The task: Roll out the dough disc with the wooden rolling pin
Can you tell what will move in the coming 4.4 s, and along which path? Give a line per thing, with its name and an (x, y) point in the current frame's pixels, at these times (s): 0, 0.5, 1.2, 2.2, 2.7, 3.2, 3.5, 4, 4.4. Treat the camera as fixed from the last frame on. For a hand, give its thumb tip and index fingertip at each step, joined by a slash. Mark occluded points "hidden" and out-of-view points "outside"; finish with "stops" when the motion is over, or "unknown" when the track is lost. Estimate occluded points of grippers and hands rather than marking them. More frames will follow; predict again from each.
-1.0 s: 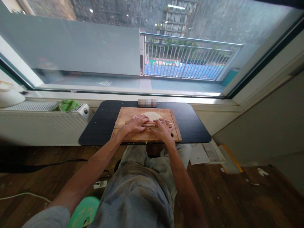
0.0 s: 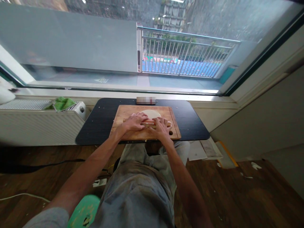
wooden rolling pin: (147, 122) (149, 122) (148, 125) (148, 129) (149, 125) (148, 126) (150, 122) (149, 122) (151, 121)
left hand: (144, 126)/(149, 121) (144, 116)/(146, 114) (140, 120)/(141, 115) (141, 124)/(141, 116) (143, 118)/(142, 112) (142, 122)/(142, 116) (145, 113)/(145, 109) (145, 112)/(146, 109) (147, 110)/(148, 107)
right hand: (150, 126)/(152, 120) (154, 117)/(153, 112) (157, 122)/(156, 112) (156, 124)/(157, 113) (156, 120)/(157, 110) (156, 123)/(156, 116) (157, 113)/(158, 107) (157, 117)/(159, 109) (158, 111)/(160, 105)

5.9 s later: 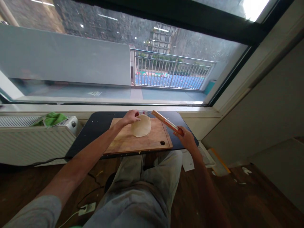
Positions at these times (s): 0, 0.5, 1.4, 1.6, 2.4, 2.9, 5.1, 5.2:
wooden rolling pin: (167, 123) (155, 122) (140, 128) (141, 129) (138, 135) (140, 131) stops
left hand: (140, 120)/(138, 118) (137, 131)/(138, 132) (133, 120)/(135, 114) (133, 122)/(136, 114) (128, 130)/(131, 122) (132, 123)/(132, 116) (133, 123)/(131, 124) (132, 124)/(131, 125)
right hand: (174, 132)/(174, 128) (161, 132)/(160, 126) (151, 123)/(150, 120) (151, 126)/(150, 119) (149, 133)/(152, 124) (148, 125)/(151, 120) (149, 123)/(150, 124) (150, 124)/(150, 126)

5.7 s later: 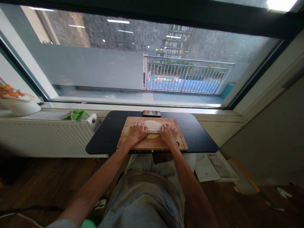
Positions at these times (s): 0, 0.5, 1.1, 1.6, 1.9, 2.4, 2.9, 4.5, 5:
wooden rolling pin: (153, 132) (153, 129) (154, 135) (153, 128) (153, 126) (151, 130) (150, 130) (150, 122) (149, 127)
left hand: (145, 125)/(144, 126) (146, 121)/(144, 122) (148, 132)/(147, 131) (147, 127)/(147, 124) (147, 127)/(147, 123) (147, 132)/(144, 128) (144, 130)/(142, 129) (146, 124)/(147, 121) (142, 129)/(143, 125)
right hand: (163, 126)/(163, 128) (162, 122)/(163, 122) (161, 132)/(163, 130) (158, 129)/(159, 124) unknown

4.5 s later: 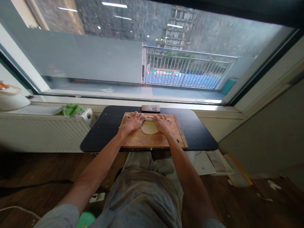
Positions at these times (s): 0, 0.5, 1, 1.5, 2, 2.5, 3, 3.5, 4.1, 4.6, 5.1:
wooden rolling pin: (149, 118) (148, 125) (146, 128) (149, 126) (153, 124) (152, 125) (151, 125) (151, 129) (153, 126) (151, 128) (148, 129)
left hand: (144, 120)/(145, 117) (141, 126)/(141, 122) (140, 130)/(139, 126) (142, 122)/(143, 117) (156, 118)/(158, 113) (155, 119)/(157, 113) (153, 119)/(155, 113) (152, 123)/(156, 117) (159, 121)/(163, 115) (156, 124)/(158, 119) (153, 127)/(157, 121)
right hand: (155, 119)/(152, 116) (156, 126)/(152, 121) (155, 133)/(151, 124) (156, 128)/(153, 122) (163, 125)/(160, 122) (164, 125)/(161, 124) (164, 125)/(162, 122) (165, 122)/(164, 117) (167, 122)/(166, 119) stops

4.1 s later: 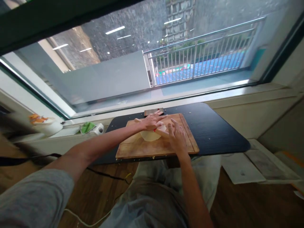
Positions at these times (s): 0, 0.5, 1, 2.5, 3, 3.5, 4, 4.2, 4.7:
wooden rolling pin: (156, 130) (154, 133) (151, 135) (151, 134) (154, 130) (151, 134) stops
left hand: (162, 123)/(167, 116) (159, 127)/(162, 121) (155, 132)/(160, 124) (158, 131)/(161, 127) (163, 127)/(167, 123) (158, 132)/(162, 128) (159, 130)/(163, 126) (158, 131)/(162, 127) (160, 129)/(164, 125)

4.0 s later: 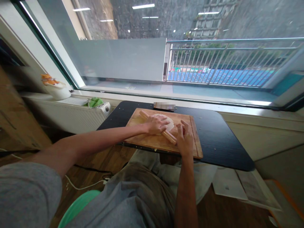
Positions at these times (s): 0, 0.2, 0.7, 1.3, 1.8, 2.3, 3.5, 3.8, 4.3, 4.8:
wooden rolling pin: (159, 127) (158, 127) (159, 126) (159, 127) (157, 129) (158, 128) (162, 121) (166, 120) (162, 124) (165, 120)
left hand: (166, 126)/(171, 123) (166, 126)/(170, 124) (168, 125)/(172, 123) (169, 126)/(171, 123) (162, 131)/(166, 129) (167, 127)/(169, 121) (174, 118)/(175, 111) (177, 116)/(178, 111) (172, 122)/(174, 118) unknown
right hand: (179, 124)/(179, 120) (179, 123)/(179, 120) (179, 124)/(179, 121) (178, 124)/(178, 121) (178, 124)/(177, 121) (178, 125)/(177, 122) (181, 124)/(178, 121) (185, 125)/(183, 122) stops

